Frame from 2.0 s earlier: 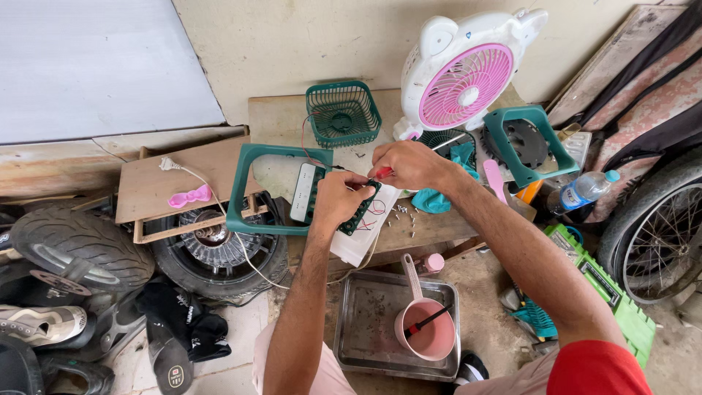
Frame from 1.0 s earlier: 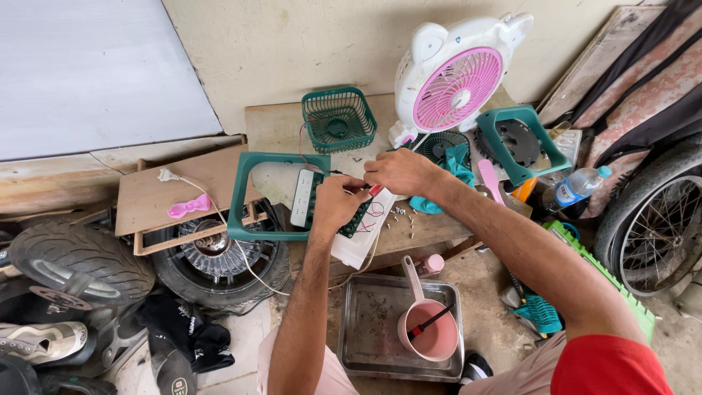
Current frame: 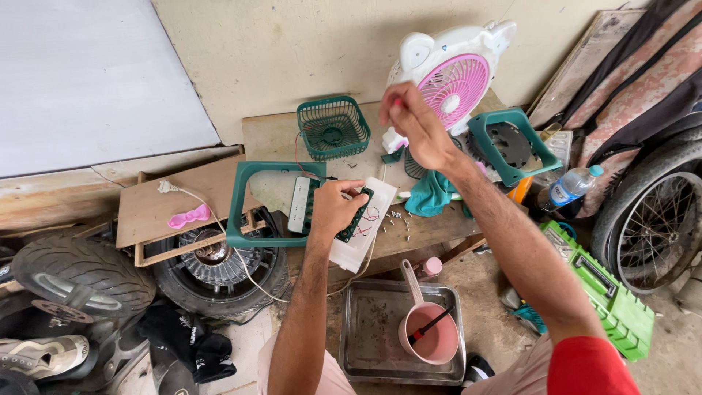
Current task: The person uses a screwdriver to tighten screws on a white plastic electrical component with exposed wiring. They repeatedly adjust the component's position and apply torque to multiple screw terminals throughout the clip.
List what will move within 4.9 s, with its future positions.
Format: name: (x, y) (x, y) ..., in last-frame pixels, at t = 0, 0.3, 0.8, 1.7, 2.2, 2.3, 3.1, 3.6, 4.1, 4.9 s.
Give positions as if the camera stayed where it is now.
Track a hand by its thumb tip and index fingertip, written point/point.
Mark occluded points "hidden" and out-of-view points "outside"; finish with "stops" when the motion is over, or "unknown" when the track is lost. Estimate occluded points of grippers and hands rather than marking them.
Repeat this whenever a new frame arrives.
long red-handled screwdriver: (391, 135) (408, 123) (397, 128) (395, 132) (398, 129) (398, 130) (387, 130) (393, 136) (395, 136) (383, 185)
left hand: (365, 198)/(363, 181) (365, 196)/(362, 183) (364, 196)/(362, 184) (364, 196)/(362, 185) (365, 196)/(363, 186) (365, 196)/(362, 186) (363, 195)/(359, 185) (363, 194)/(359, 184) (362, 192)/(357, 183) (357, 210)/(349, 200)
right hand: (395, 108)/(387, 104) (437, 72)/(430, 51) (425, 80)/(418, 60) (419, 86)/(412, 66) (426, 81)/(418, 62) (424, 83)/(416, 63) (412, 88)/(394, 69) (388, 92)/(400, 86) (393, 109)/(400, 100) (362, 146)/(361, 128)

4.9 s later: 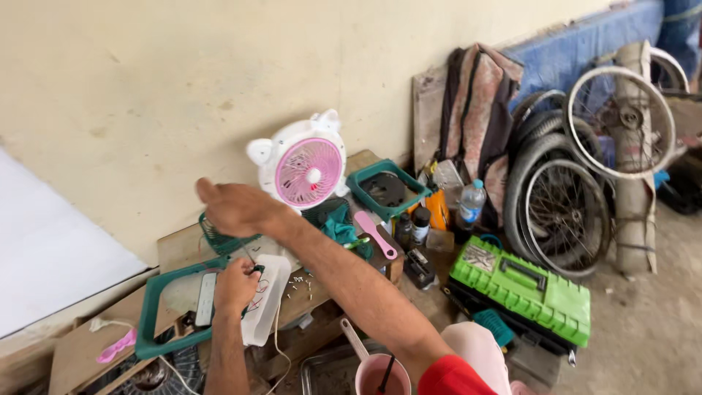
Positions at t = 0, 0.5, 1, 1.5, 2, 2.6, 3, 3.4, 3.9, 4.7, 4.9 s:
long red-handled screwdriver: (241, 240) (256, 206) (245, 206) (241, 204) (237, 211) (239, 204) (244, 208) stops
white plastic housing with green wired panel: (264, 298) (276, 280) (273, 273) stops
left hand: (259, 271)/(253, 264) (270, 256)/(264, 249) (264, 249)/(260, 250) (264, 248)/(260, 251) (264, 248)/(260, 252) (265, 249)/(261, 252) (273, 254)/(262, 250) stops
right hand: (212, 212)/(213, 199) (241, 178)/(257, 171) (238, 183)/(243, 179) (214, 175)/(239, 178) (217, 191)/(231, 184) (227, 182)/(236, 180) (224, 182)/(246, 181) (235, 196)/(244, 185) (238, 185)/(232, 178) (244, 195)/(245, 183) (241, 197)/(249, 186)

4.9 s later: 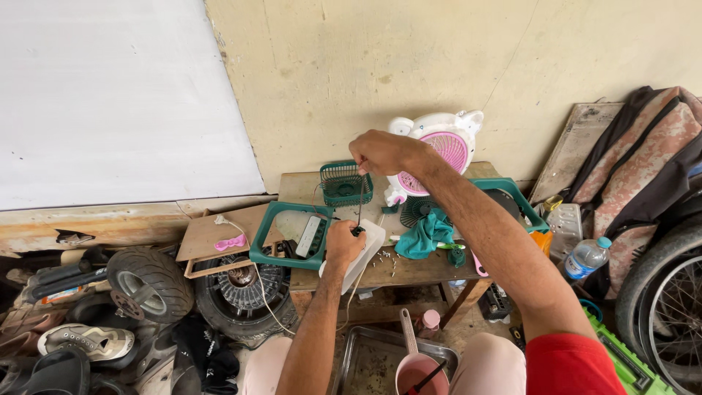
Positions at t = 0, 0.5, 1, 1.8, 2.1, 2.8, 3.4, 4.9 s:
long red-handled screwdriver: (362, 184) (365, 185) (367, 185) (397, 196) (392, 211) (379, 214) (397, 248) (394, 255)
white plastic housing with green wired panel: (363, 251) (362, 252) (363, 251) (356, 254) (357, 260) (356, 248) (337, 222) (336, 227)
left hand: (363, 233)/(356, 226) (363, 233)/(356, 226) (362, 234)/(356, 227) (358, 232)/(348, 229) (360, 232)/(345, 227) (370, 241)/(329, 216) (354, 227)/(321, 198) (353, 232)/(322, 204)
right hand: (359, 172)/(368, 164) (372, 172)/(373, 159) (362, 170)/(380, 165) (416, 200)/(422, 200) (407, 231)/(404, 232) (400, 246)/(393, 241) (414, 264)/(404, 246) (409, 270)/(399, 251)

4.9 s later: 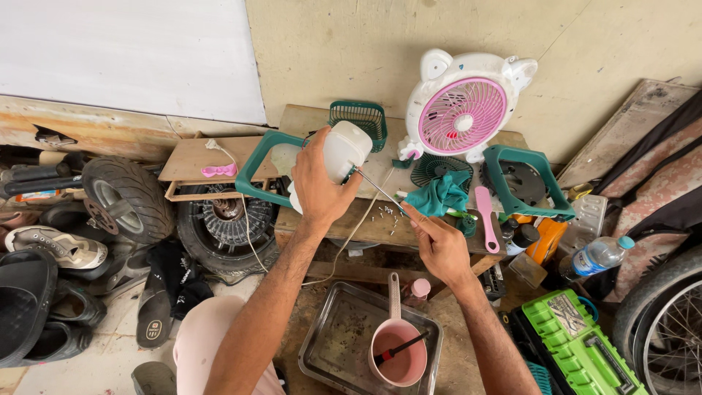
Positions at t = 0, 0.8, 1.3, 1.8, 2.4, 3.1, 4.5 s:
long red-handled screwdriver: (399, 205) (403, 226) (411, 217) (407, 226) (438, 189) (414, 165) (384, 205)
white plastic housing with green wired panel: (338, 160) (348, 162) (347, 167) (354, 173) (360, 167) (366, 178) (306, 154)
left hand: (357, 171)/(326, 129) (360, 182)/(337, 136) (361, 184)/(331, 141) (363, 190)/(342, 146) (372, 188)/(345, 141) (379, 194)/(356, 147) (325, 156)/(289, 117)
right hand: (412, 224)/(406, 202) (415, 238)/(398, 230) (423, 229)/(411, 208) (410, 233)/(405, 231) (428, 205)/(426, 202) (389, 198)/(387, 193) (408, 226)/(401, 207)

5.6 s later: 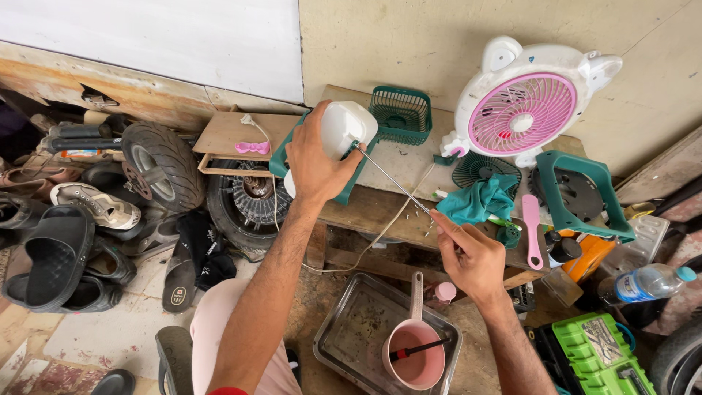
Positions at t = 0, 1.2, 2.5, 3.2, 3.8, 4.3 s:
long red-handled screwdriver: (418, 204) (416, 217) (413, 205) (404, 225) (414, 207) (422, 211)
left hand: (361, 148)/(327, 102) (359, 156)/(332, 107) (355, 146)/(316, 104) (362, 163)/(329, 121) (364, 156)/(324, 118) (367, 157)/(332, 116)
right hand: (442, 229)/(436, 208) (440, 234)/(430, 227) (435, 231)/(432, 214) (425, 243)/(417, 237) (448, 234)/(433, 211) (446, 235)/(438, 215)

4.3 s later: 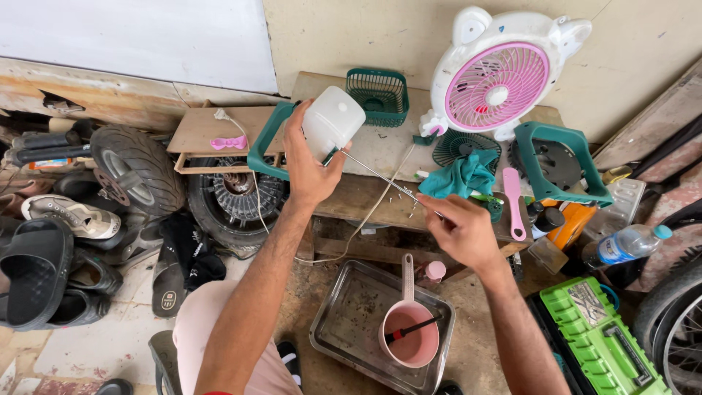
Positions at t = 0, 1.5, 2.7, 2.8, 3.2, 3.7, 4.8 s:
long red-handled screwdriver: (407, 193) (401, 195) (408, 178) (409, 178) (412, 187) (402, 212) (401, 213)
white plastic housing with green wired panel: (329, 128) (335, 123) (320, 116) (321, 117) (326, 124) stops
left hand: (347, 143)/(306, 103) (353, 142)/(314, 100) (344, 130)/(297, 93) (345, 130)/(297, 93) (345, 139)/(305, 97) (344, 144)/(305, 99) (343, 137)/(299, 96)
right hand: (432, 215)/(423, 196) (418, 223)/(409, 205) (452, 208)/(434, 183) (449, 203)/(434, 178) (448, 210)/(434, 192) (429, 226)/(419, 222) (420, 237)/(413, 232)

